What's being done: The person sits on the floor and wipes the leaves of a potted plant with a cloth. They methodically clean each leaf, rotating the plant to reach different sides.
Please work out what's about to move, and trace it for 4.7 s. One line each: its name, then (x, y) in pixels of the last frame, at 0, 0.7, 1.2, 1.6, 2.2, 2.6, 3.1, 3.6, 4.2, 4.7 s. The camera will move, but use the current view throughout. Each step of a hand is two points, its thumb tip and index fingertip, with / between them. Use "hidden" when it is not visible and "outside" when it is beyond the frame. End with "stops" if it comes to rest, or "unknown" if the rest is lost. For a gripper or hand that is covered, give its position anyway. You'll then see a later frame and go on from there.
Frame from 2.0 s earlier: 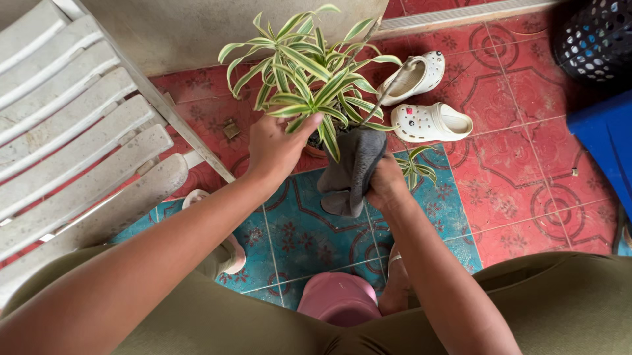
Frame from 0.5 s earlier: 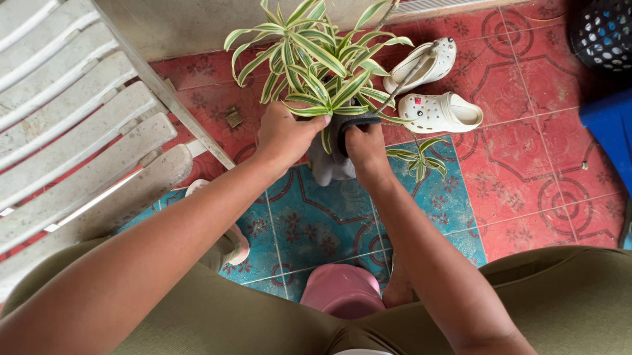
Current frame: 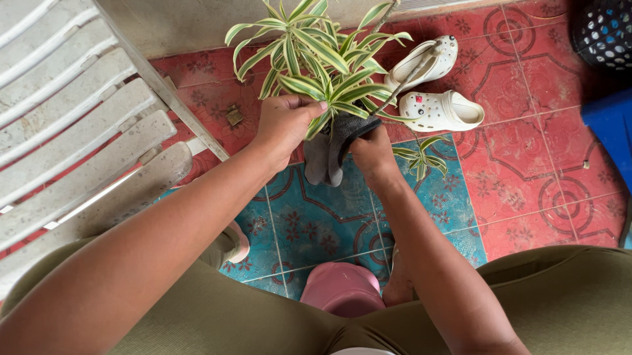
gray and yellow cloth: (334, 148) (338, 160) (337, 173) (295, 177) (328, 137) (324, 139) (322, 139) (313, 142) (315, 147) (317, 149)
left hand: (323, 106)/(326, 108) (329, 106)/(331, 107) (325, 101)/(327, 100) (328, 103)/(330, 103) (325, 102)/(327, 105) (323, 98)/(324, 98) (318, 102)/(320, 102) (312, 105)/(313, 103) (321, 104)/(323, 103) (321, 102)/(323, 100)
right hand: (348, 141)/(343, 125) (346, 151)/(344, 143) (350, 159)/(339, 157) (302, 180)/(292, 185) (337, 135)/(331, 139) (332, 127)/(324, 131) (331, 124)/(324, 131) (321, 119)/(315, 120) (331, 116)/(320, 130) (332, 134)/(327, 127)

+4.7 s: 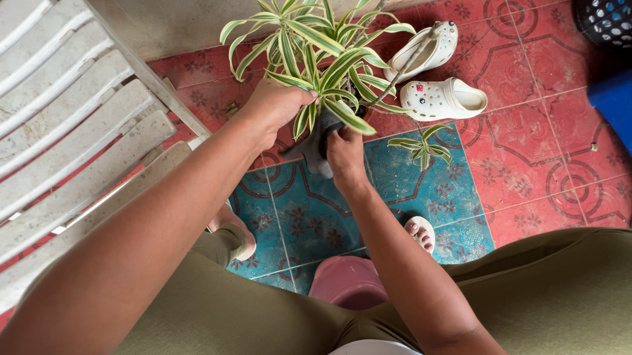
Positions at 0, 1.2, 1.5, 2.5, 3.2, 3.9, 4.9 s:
potted plant with striped leaves: (321, 67) (320, 68) (322, 67) (326, 67) (329, 59) (327, 62) (350, 62)
gray and yellow cloth: (316, 144) (317, 155) (311, 143) (301, 153) (297, 143) (321, 169) (358, 149)
left hand: (315, 95)/(317, 93) (314, 92)/(316, 94) (311, 90)/(313, 93) (335, 88)/(340, 97) (322, 95)/(338, 85) (332, 90)/(346, 80) (365, 82)/(344, 96)
right hand: (330, 128)/(324, 122) (325, 152)/(321, 151) (315, 133)/(311, 131) (311, 136)/(308, 141) (318, 122)/(318, 120) (349, 146)/(341, 154) (370, 139)/(365, 140)

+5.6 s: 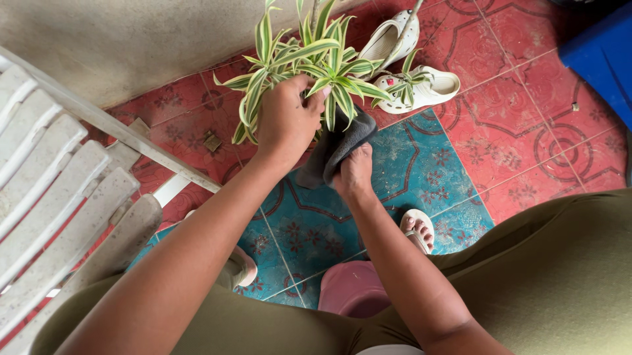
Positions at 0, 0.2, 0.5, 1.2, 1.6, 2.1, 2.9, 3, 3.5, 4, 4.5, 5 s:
gray and yellow cloth: (334, 148) (333, 146) (324, 142) (327, 126) (326, 127) (327, 124) (327, 143) (326, 146) (328, 147) (331, 161) (351, 123) (328, 134)
right hand: (346, 129)/(338, 124) (337, 128)/(330, 129) (319, 141)/(317, 139) (335, 105)/(329, 106) (336, 98)/(328, 89) (330, 113)/(332, 95) (336, 128)/(328, 133) (337, 125)/(331, 134) (334, 142)/(325, 142) (343, 159)/(331, 154) (350, 124)/(342, 125) (329, 107)/(324, 104)

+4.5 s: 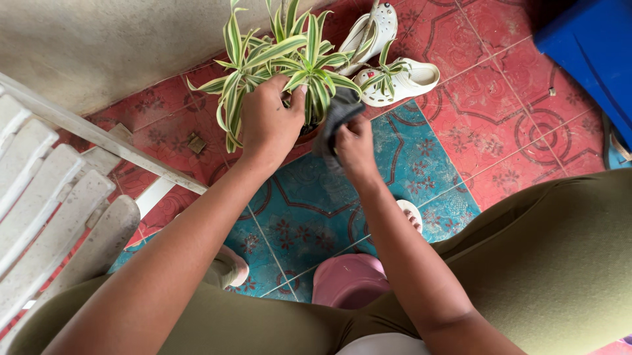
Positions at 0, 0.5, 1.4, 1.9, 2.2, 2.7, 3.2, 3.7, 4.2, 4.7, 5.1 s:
potted plant with striped leaves: (286, 71) (284, 72) (286, 79) (281, 79) (279, 83) (281, 86) (276, 84) stops
gray and yellow cloth: (336, 120) (313, 133) (324, 154) (376, 128) (340, 166) (334, 145) (333, 160) (352, 146) (337, 154) (325, 138) (320, 122)
left hand: (302, 85)/(296, 86) (300, 86)/(296, 83) (297, 91)/(294, 88) (296, 116)/(295, 100) (305, 139)/(309, 127) (313, 140)/(313, 130) (340, 163)/(320, 128) (322, 132)/(314, 133) (314, 121)/(314, 123) (313, 132)/(312, 127) (315, 132)/(314, 127)
right hand: (335, 122)/(327, 123) (313, 106)/(307, 103) (329, 147)/(321, 144) (391, 117)/(386, 109) (345, 146)/(337, 149) (343, 131)/(335, 135) (345, 138)/(340, 149) (375, 125)/(369, 128) (345, 139)/(338, 140) (325, 119)/(320, 128) (318, 93)/(311, 104)

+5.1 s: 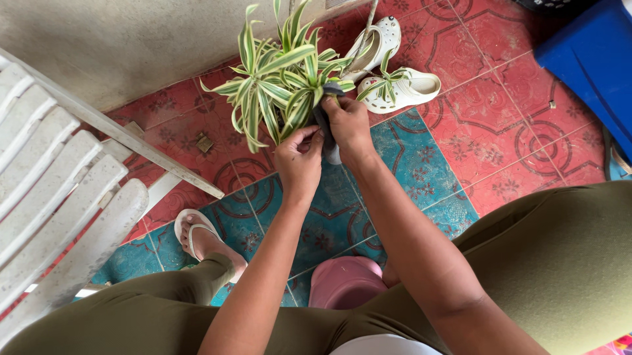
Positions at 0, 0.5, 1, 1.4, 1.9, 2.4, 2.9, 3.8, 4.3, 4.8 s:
gray and yellow cloth: (327, 123) (331, 134) (332, 141) (335, 151) (317, 169) (322, 142) (320, 139) (326, 152) (320, 152) (319, 178)
left hand: (322, 132)/(321, 128) (317, 127)/(313, 122) (306, 124)/(304, 121) (309, 125)/(308, 124) (305, 127)/(305, 124) (313, 133)/(312, 129) (313, 132)/(312, 129) (308, 127)/(317, 133) (316, 109)/(321, 111) (316, 94)/(319, 104)
right hand: (326, 96)/(319, 106) (333, 101)/(325, 114) (341, 129)/(335, 112) (344, 125)/(337, 128) (325, 147)/(323, 156) (325, 115)/(321, 113) (323, 115)/(319, 107) (333, 124)/(323, 134) (325, 143)/(323, 146) (313, 175)/(308, 174)

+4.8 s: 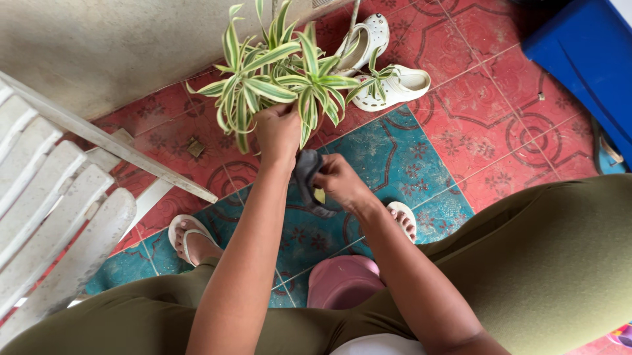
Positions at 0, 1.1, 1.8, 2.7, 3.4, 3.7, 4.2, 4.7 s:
gray and yellow cloth: (310, 180) (301, 159) (295, 164) (305, 158) (302, 162) (305, 153) (303, 166) (298, 170)
left hand: (302, 97)/(306, 106) (283, 107)/(284, 109) (298, 127)/(300, 128) (302, 133)/(304, 130) (295, 125)/(298, 127) (298, 121)/(301, 123) (296, 124)/(292, 119) (283, 119)/(285, 116)
right hand: (304, 178)/(299, 177) (309, 148)/(302, 155) (306, 121)/(308, 132) (316, 107)/(308, 114) (317, 119)/(312, 125) (308, 133)/(308, 128) (305, 152)/(308, 133) (300, 152)/(300, 152)

